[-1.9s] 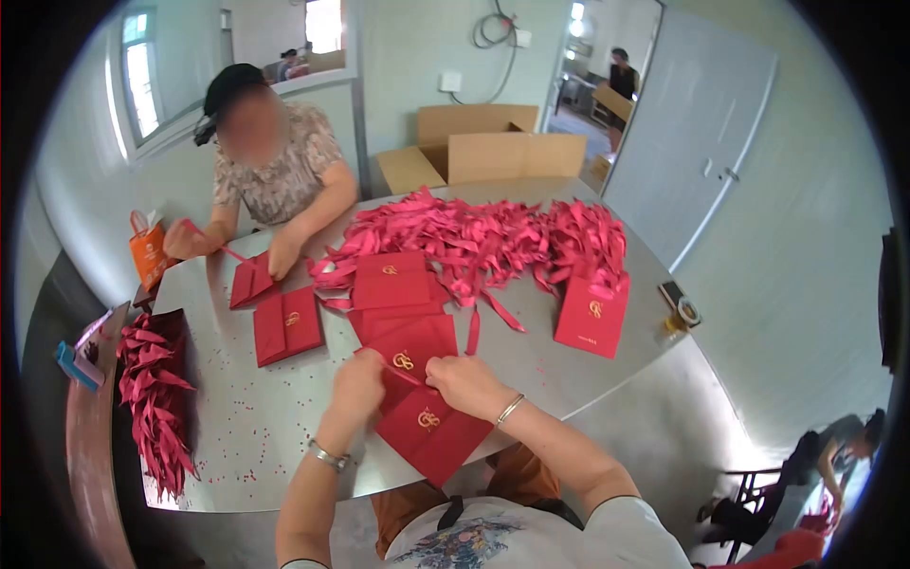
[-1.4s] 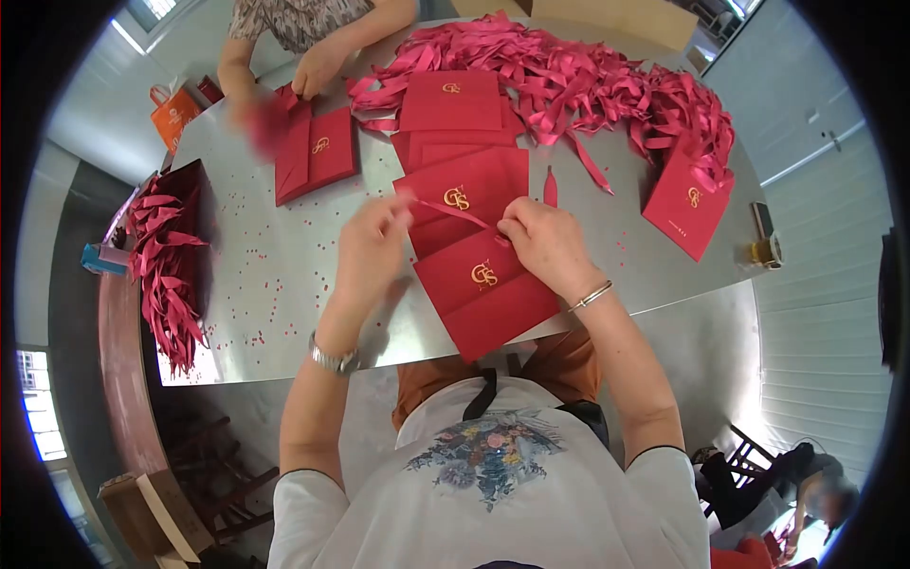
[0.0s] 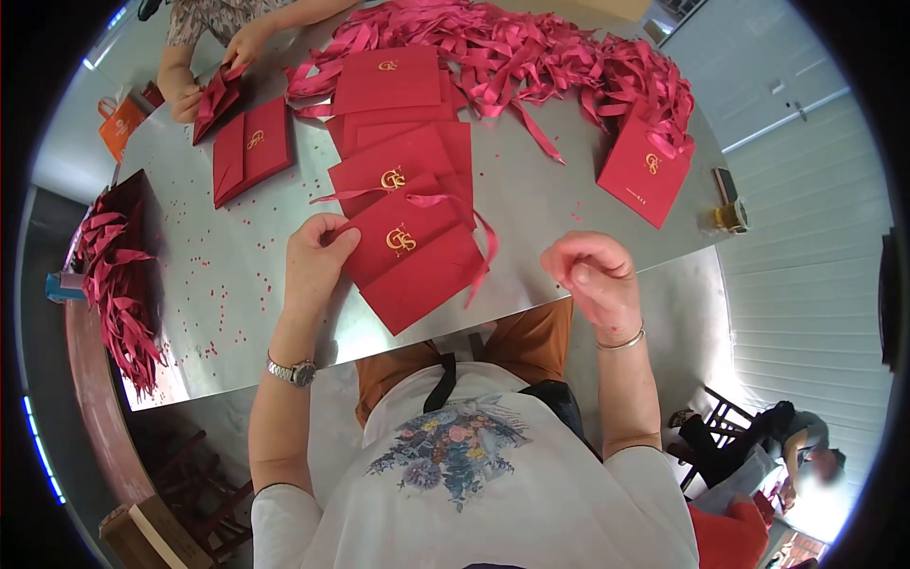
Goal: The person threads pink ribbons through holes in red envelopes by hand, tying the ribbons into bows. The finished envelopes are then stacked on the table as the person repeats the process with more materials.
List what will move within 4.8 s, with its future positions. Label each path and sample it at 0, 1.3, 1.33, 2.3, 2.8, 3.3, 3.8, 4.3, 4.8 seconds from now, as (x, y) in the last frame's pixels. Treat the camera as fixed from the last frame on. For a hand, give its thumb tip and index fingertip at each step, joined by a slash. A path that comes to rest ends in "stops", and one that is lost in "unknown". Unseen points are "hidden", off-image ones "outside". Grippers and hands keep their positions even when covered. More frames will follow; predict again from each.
red paper gift bag with gold logo: (411, 255) (431, 260) (430, 260) (431, 265) (415, 258) (435, 256) (432, 247) stops
pink satin ribbon: (469, 212) (431, 199) (430, 199) (423, 194) (405, 194) (415, 199) (389, 198) stops
left hand: (354, 232)/(351, 229) (372, 255)/(376, 238) (372, 255)/(376, 237) (366, 255)/(365, 246) (348, 247)/(363, 241) (365, 249)/(370, 243) (327, 219)/(328, 215) (346, 207)/(350, 188) (346, 186)/(350, 184)
right hand: (581, 290)/(567, 253) (392, 246)/(400, 243) (391, 245)/(399, 242) (382, 253)/(392, 248) (379, 258)/(393, 253) (392, 268)/(407, 261) (441, 302)/(457, 225) unknown

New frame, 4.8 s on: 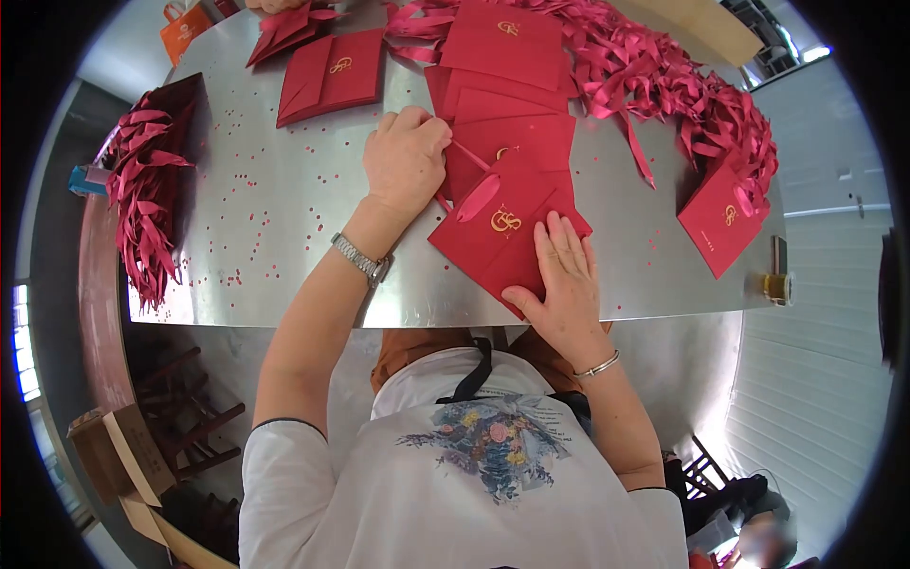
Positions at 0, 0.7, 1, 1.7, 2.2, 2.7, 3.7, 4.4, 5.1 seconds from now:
red paper gift bag with gold logo: (509, 233) (513, 233) (553, 246) (511, 231) (511, 231) (511, 231) (517, 249) (511, 269) (500, 270)
pink satin ribbon: (481, 171) (461, 203) (490, 197) (518, 130) (518, 130) (518, 130) (531, 149) (523, 163) (513, 164)
pink satin ribbon: (638, 151) (638, 151) (638, 151) (613, 192) (609, 159) (605, 189) (609, 214) (606, 216) (599, 220)
left hand: (438, 142)/(443, 140) (524, 176)/(535, 160) (538, 176)/(539, 156) (501, 248)/(523, 228) (571, 306)/(594, 289) (575, 280)/(576, 271) (521, 205)/(528, 189) (512, 221)/(518, 202) (498, 217)/(501, 202)
right hand: (507, 291)/(543, 224) (511, 297)/(548, 231) (652, 197)/(661, 165) (619, 244)/(621, 230) (590, 256)/(595, 235) (575, 289)/(588, 262) (551, 217)/(557, 215) (537, 232)/(540, 233) (521, 217)/(528, 217)

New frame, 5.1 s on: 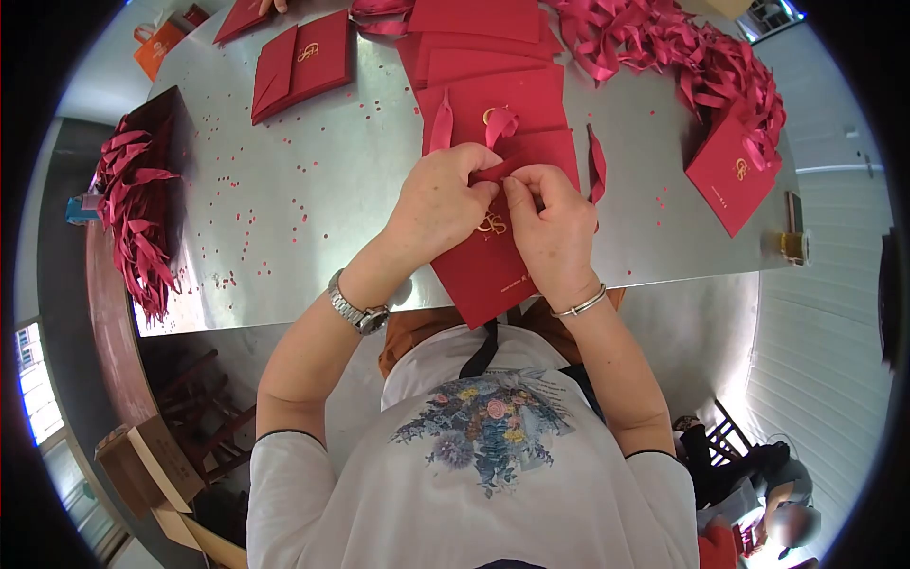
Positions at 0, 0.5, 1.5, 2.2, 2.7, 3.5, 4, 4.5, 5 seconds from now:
red paper gift bag with gold logo: (492, 242) (489, 243) (483, 265) (482, 253) (486, 239) (476, 257) (472, 261) (465, 260) (478, 242)
pink satin ribbon: (493, 125) (493, 125) (479, 144) (474, 134) (473, 125) (468, 135) (462, 140) (459, 137) (452, 132)
pink satin ribbon: (597, 178) (603, 191) (502, 193) (509, 197) (535, 196) (479, 167) (486, 165) (497, 162) (458, 164)
left hand: (486, 184)/(488, 168) (481, 186)/(497, 171) (387, 128)/(391, 113) (415, 231)/(409, 217) (418, 214)/(406, 204) (424, 243)/(423, 222) (415, 240)/(418, 227) (412, 236)/(415, 221) (412, 227)/(410, 218)
right hand: (510, 182)/(517, 182) (499, 181)/(514, 168) (509, 223)/(515, 191) (620, 222)/(610, 204) (651, 313)/(657, 278) (453, 238)/(455, 230) (441, 237)/(451, 242) (432, 233)/(448, 241) (432, 228)/(440, 228)

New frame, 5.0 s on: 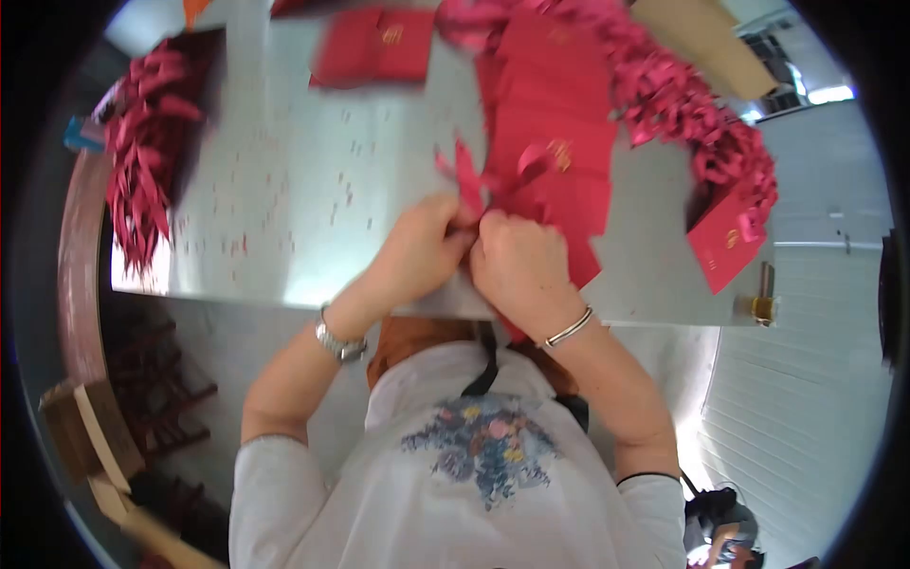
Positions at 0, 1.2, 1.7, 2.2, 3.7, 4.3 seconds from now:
red paper gift bag with gold logo: (529, 263) (556, 259) (548, 238) (544, 237) (721, 259) (723, 261)
pink satin ribbon: (530, 159) (579, 157) (567, 147) (562, 147) (754, 223) (754, 223)
pink satin ribbon: (486, 188) (520, 182) (509, 237) (476, 195) (748, 241) (748, 241)
red paper gift bag with gold logo: (552, 168) (552, 168) (552, 168) (552, 168) (561, 211) (547, 222)
left hand: (466, 236)/(466, 227) (505, 224)/(503, 220) (486, 201)/(495, 199) (417, 124)/(414, 120) (539, 222)/(542, 171) (561, 190)/(563, 152)
right hand: (487, 241)/(492, 243) (514, 247)/(535, 236) (542, 291)/(590, 233) (543, 292)/(577, 243) (729, 290)/(748, 292) (645, 177)/(648, 177)

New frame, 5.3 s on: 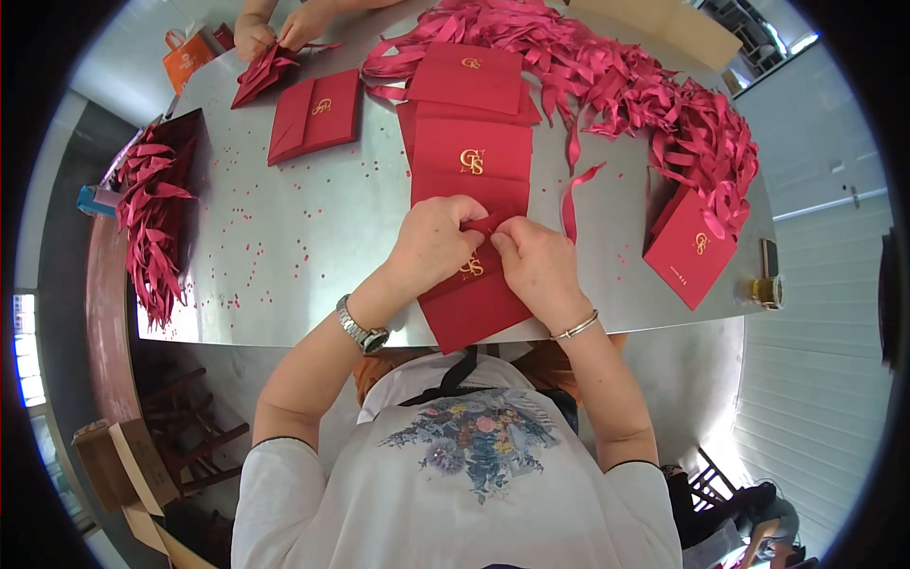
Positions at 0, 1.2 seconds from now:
red paper gift bag with gold logo: (471, 282) (475, 312)
pink satin ribbon: (570, 208) (564, 226)
left hand: (476, 236)/(478, 221) (483, 262)/(492, 259)
right hand: (496, 237)/(506, 237) (494, 275)/(510, 258)

